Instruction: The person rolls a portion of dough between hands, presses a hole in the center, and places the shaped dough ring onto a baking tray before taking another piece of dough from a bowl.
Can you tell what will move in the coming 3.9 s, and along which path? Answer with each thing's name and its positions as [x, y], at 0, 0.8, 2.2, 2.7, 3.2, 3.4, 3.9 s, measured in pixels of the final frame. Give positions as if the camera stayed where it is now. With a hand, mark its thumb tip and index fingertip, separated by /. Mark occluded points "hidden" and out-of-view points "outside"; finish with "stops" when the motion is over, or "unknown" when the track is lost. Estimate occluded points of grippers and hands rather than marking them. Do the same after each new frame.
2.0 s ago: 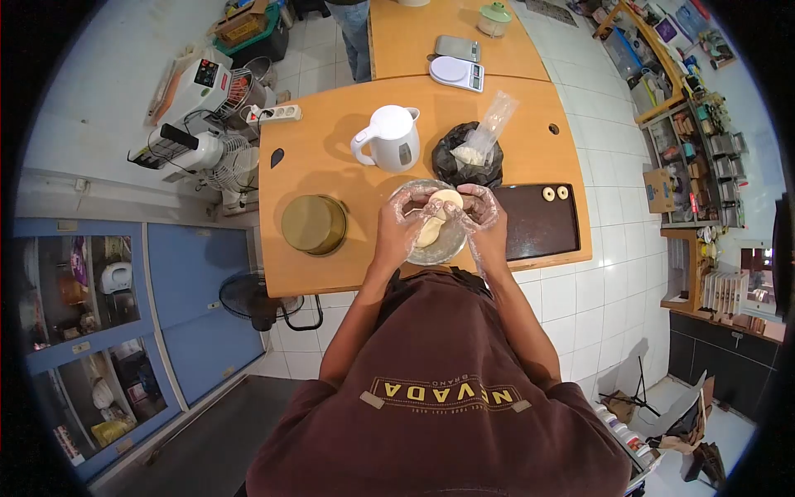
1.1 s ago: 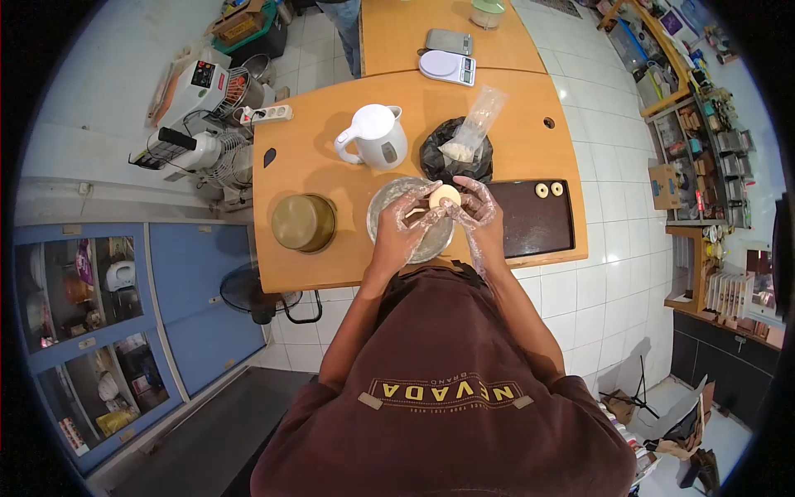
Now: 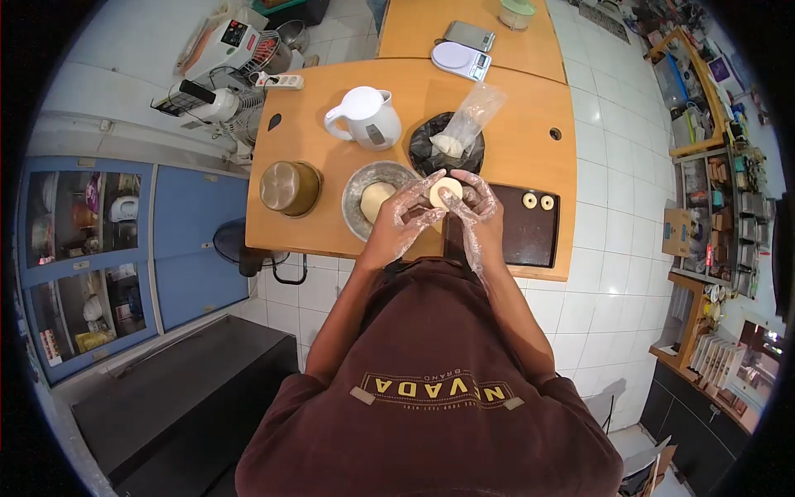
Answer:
small round piece of dough: [446, 193] [446, 195] [402, 195] [397, 198] [405, 194] [397, 199] [395, 183]
left hand: [441, 213]/[443, 174] [441, 220]/[442, 176] [414, 223]/[407, 161] [405, 213]/[406, 161] [377, 188]/[406, 164] [352, 180]/[402, 154] [345, 165]/[398, 143]
right hand: [441, 194]/[453, 172] [443, 200]/[455, 176] [402, 195]/[417, 173] [397, 202]/[409, 179] [401, 195]/[415, 176] [393, 200]/[403, 181] [393, 189]/[401, 173]

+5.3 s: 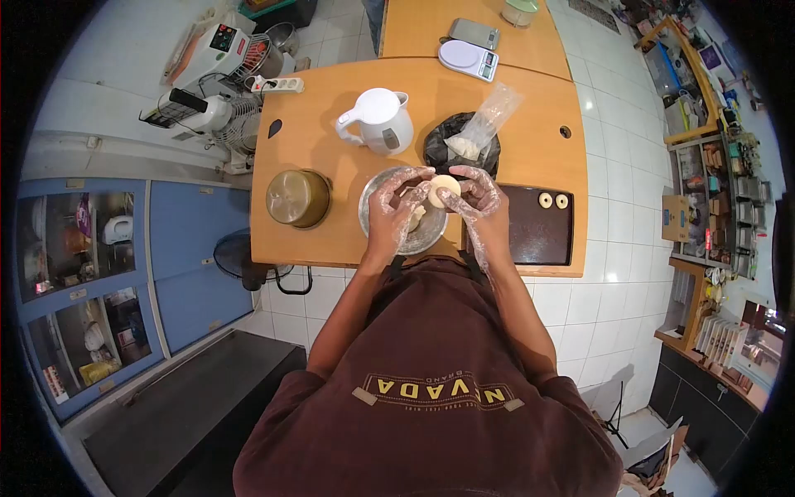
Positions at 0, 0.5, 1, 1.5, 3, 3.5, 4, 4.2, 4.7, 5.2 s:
small round piece of dough: [443, 191] [448, 186] [451, 188] [456, 187] [459, 182] [458, 181] [456, 185] [455, 186] [462, 183] [455, 187]
left hand: [431, 194]/[425, 167] [444, 207]/[440, 169] [444, 211]/[442, 172] [449, 207]/[445, 167] [452, 208]/[449, 166] [453, 203]/[447, 160] [457, 212]/[456, 163] [457, 214]/[454, 164] [466, 219]/[458, 157] [428, 171]/[464, 145]
right hand: [441, 194]/[451, 172] [449, 190]/[459, 168] [448, 191]/[461, 165] [455, 188]/[468, 164] [459, 184]/[476, 161] [460, 186]/[471, 162] [457, 187]/[466, 162] [457, 187]/[467, 161] [462, 183]/[475, 158] [455, 191]/[466, 160]

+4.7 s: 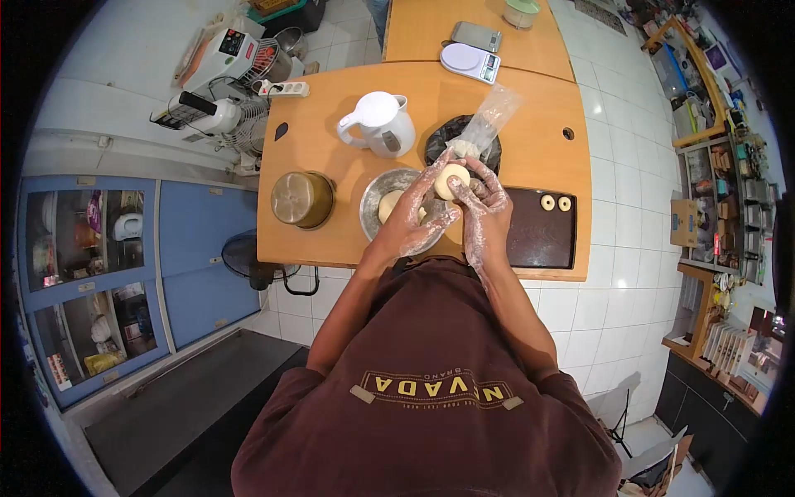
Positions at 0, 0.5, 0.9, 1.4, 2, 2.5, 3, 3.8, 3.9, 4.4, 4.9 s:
left hand: [456, 217]/[448, 156] [414, 169]/[453, 144] [408, 172]/[450, 138] [406, 169]/[451, 140] [398, 159]/[455, 139] [405, 160]/[456, 139] [404, 155]/[453, 134] [402, 155]/[451, 137] [442, 178]/[447, 145] [437, 191]/[439, 159] [442, 192]/[446, 162]
right hand: [452, 182]/[467, 157] [446, 189]/[458, 160] [450, 181]/[463, 157] [444, 185]/[455, 160] [438, 190]/[448, 164] [446, 184]/[456, 162] [440, 188]/[450, 166] [446, 183]/[456, 161] [456, 180]/[468, 158] stops

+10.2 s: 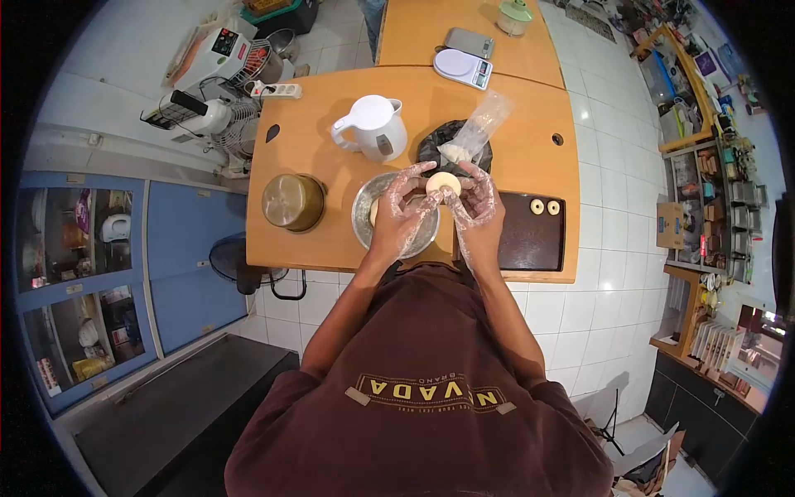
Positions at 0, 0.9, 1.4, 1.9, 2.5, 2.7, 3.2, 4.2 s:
small round piece of dough: [443, 186] [445, 184] [445, 188] [442, 183] [443, 188] [441, 188] [444, 189] [458, 196]
left hand: [440, 199]/[431, 163] [441, 194]/[435, 163] [439, 200]/[434, 160] [435, 197]/[428, 154] [435, 203]/[429, 157] [435, 199]/[425, 154] [437, 201]/[426, 166] [453, 208]/[446, 173]

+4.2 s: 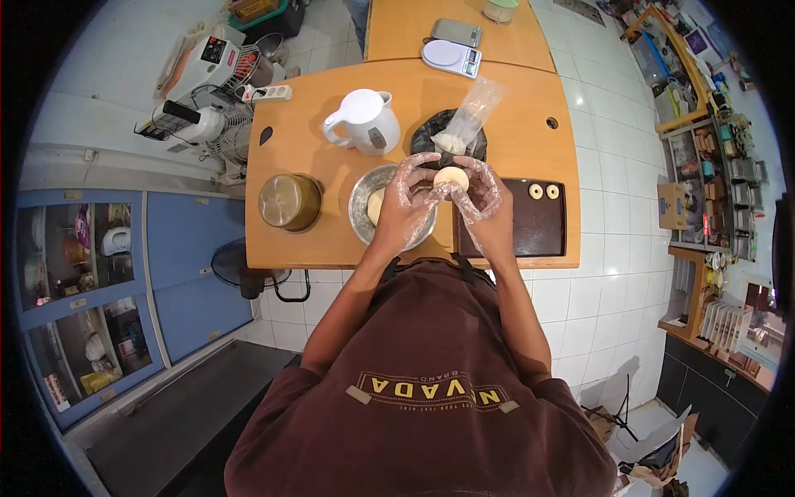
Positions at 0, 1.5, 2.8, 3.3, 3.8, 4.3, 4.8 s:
left hand: [446, 192]/[437, 157] [440, 188]/[427, 154] [436, 190]/[428, 152] [437, 190]/[424, 155] [433, 186]/[427, 152] [433, 182]/[427, 149] [431, 181]/[419, 152]

